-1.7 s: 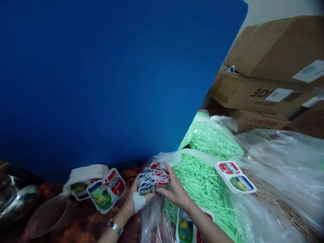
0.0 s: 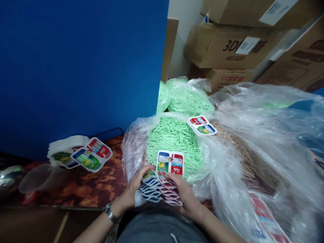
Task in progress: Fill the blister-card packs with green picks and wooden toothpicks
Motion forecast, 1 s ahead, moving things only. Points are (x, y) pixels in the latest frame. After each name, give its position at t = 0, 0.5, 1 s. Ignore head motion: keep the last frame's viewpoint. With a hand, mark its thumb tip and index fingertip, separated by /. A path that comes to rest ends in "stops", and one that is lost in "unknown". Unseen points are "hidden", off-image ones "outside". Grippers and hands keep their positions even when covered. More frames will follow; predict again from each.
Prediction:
stack of filled blister packs: (160, 189) (153, 181) (153, 183)
right hand: (167, 199)/(168, 174) (162, 197)/(151, 182) (160, 197)/(152, 185)

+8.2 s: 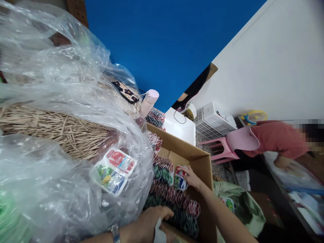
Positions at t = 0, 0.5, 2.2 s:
right hand: (182, 177)/(178, 168) (177, 179)/(174, 173) (175, 157)/(174, 156)

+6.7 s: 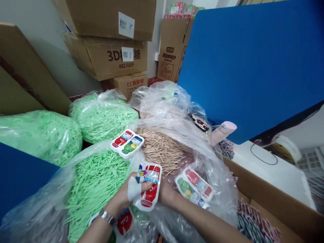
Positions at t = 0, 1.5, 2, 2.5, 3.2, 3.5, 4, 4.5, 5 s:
empty cola-print blister pack: (147, 185) hidden (158, 216) (159, 217) (159, 215) stops
right hand: (147, 183)/(145, 189) (171, 186)/(166, 187) (167, 168)/(164, 167) (159, 175)/(157, 174) (156, 172)/(149, 162) (159, 164)/(150, 160) (157, 169)/(150, 160) (172, 167)/(172, 167) (173, 169)/(172, 169)

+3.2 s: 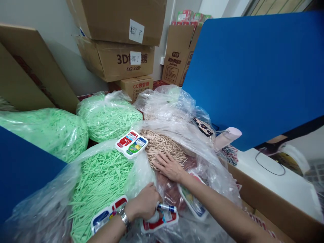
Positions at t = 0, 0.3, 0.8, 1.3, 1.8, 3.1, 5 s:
right hand: (158, 174)/(152, 163) (162, 166)/(153, 161) (159, 171)/(152, 162) (175, 170)/(174, 170) (176, 172)/(175, 172) (178, 163)/(175, 162) (149, 164)/(149, 166)

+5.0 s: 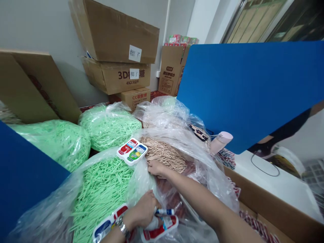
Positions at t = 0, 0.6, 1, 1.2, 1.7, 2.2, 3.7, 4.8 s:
empty cola-print blister pack: (160, 224) (160, 224) (160, 223) (161, 223) (161, 223) hidden (138, 222) (142, 190)
right hand: (150, 170)/(150, 172) (167, 168)/(166, 166) (158, 171)/(157, 167) (152, 164)/(153, 164) (154, 176)/(153, 176) (166, 171)/(165, 165) (166, 174)/(164, 172) (167, 163)/(167, 165)

